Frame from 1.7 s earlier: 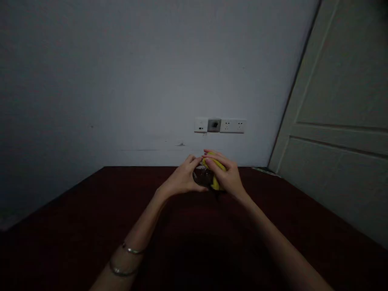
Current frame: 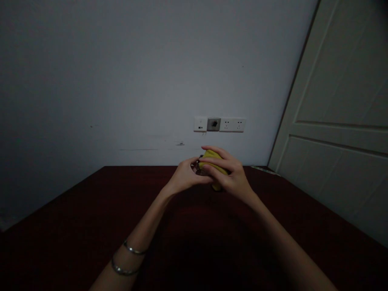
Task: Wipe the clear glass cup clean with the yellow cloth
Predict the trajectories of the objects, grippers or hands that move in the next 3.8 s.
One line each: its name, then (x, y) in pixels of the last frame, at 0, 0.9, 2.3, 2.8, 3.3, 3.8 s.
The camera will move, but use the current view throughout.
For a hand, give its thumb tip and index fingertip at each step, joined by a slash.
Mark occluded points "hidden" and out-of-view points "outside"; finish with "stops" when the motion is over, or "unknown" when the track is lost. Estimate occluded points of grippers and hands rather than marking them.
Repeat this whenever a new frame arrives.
yellow cloth with black trim: (213, 167) (216, 168) (213, 167) (211, 167) (206, 163) (215, 164)
left hand: (213, 179)/(210, 164) (210, 175)/(208, 159) (208, 183)/(201, 157) (210, 182)/(205, 156) stops
right hand: (207, 166)/(199, 161) (210, 166)/(204, 161) (203, 166)/(206, 146) (207, 165)/(199, 158) (201, 172)/(194, 165) (210, 162)/(205, 153)

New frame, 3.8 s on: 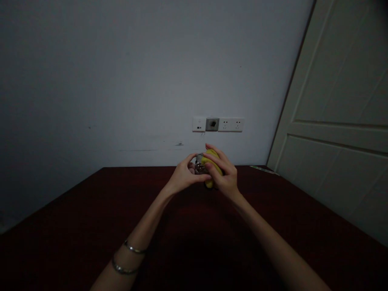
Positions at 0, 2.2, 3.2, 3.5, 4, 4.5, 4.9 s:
clear glass cup: (199, 166) (189, 161) (188, 166) (195, 170) (194, 172) (193, 160) (192, 156)
yellow cloth with black trim: (212, 166) (193, 164) (200, 166) (205, 168) (197, 164) stops
left hand: (210, 178)/(203, 156) (181, 153)/(197, 162) (178, 154)/(199, 166) (187, 157)/(199, 170) (188, 154)/(201, 168) (184, 154)/(198, 161) (180, 150)/(194, 157)
right hand: (208, 164)/(203, 155) (191, 183)/(177, 173) (205, 169)/(196, 154) (207, 166)/(197, 154) (200, 176)/(186, 163) (193, 179)/(181, 169) (193, 180)/(181, 174)

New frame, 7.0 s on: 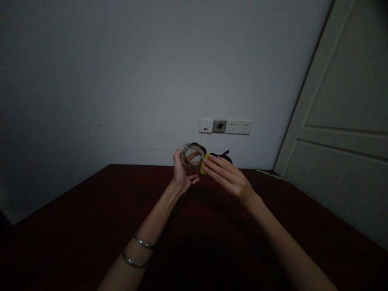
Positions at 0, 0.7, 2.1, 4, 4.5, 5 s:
clear glass cup: (193, 158) (197, 164) (192, 160) (197, 168) (199, 166) (201, 164)
yellow cloth with black trim: (210, 163) (220, 162) (207, 169) (203, 164) (202, 169) (204, 169)
left hand: (179, 148)/(202, 153) (184, 151)/(210, 158) (179, 153)/(200, 160) (193, 156)/(207, 164) unknown
right hand: (214, 179)/(204, 169) (225, 170)/(215, 160) (207, 171)/(201, 156) (205, 173)/(195, 161) (200, 179)/(190, 169) (203, 179)/(192, 170)

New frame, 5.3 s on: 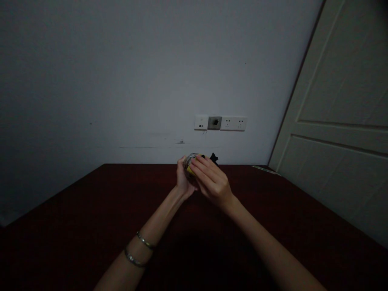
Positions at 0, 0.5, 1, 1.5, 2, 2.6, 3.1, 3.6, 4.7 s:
clear glass cup: (192, 165) (193, 168) (196, 169) (191, 165) (191, 165) (198, 174) (194, 160) (191, 159) hidden
left hand: (185, 157)/(198, 162) (184, 158)/(198, 164) (187, 157)/(200, 170) (184, 157)/(197, 166) (182, 156)/(196, 165) (192, 158)/(204, 172) (184, 150)/(196, 160) (180, 151)/(200, 158) unknown
right hand: (198, 177)/(188, 167) (200, 175)/(192, 165) (205, 172)/(198, 159) (199, 175)/(190, 165) (198, 176)/(190, 167) (203, 174)/(194, 163) (192, 186)/(181, 179) (200, 179)/(195, 167) (193, 185)/(182, 177)

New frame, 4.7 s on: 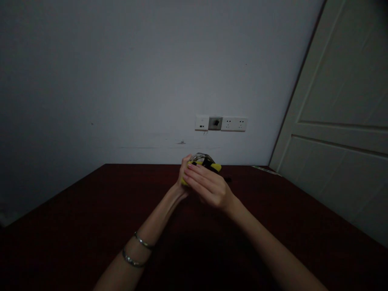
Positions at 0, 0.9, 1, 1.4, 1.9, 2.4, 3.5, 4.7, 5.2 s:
clear glass cup: hidden (196, 163) (196, 164) (205, 172) (207, 176) (206, 173) (206, 173) (202, 169) (209, 172)
yellow cloth with black trim: (204, 169) (202, 166) (201, 165) (218, 168) (216, 169) (215, 170) (216, 171) (214, 170) (220, 170)
right hand: (196, 186)/(184, 177) (199, 179)/(190, 168) (203, 173)/(196, 163) (214, 155)/(212, 153) unknown

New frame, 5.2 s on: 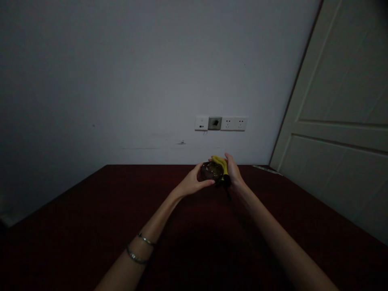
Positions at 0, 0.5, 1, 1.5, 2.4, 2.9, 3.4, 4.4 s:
clear glass cup: (212, 171) (207, 171) (205, 167) (210, 171) stops
left hand: (215, 183)/(212, 165) (212, 183)/(209, 161) (212, 177)/(203, 157) (215, 176)/(209, 162) (217, 179)/(210, 163) (216, 175)/(207, 161) (216, 172)/(209, 158) (218, 178)/(207, 160)

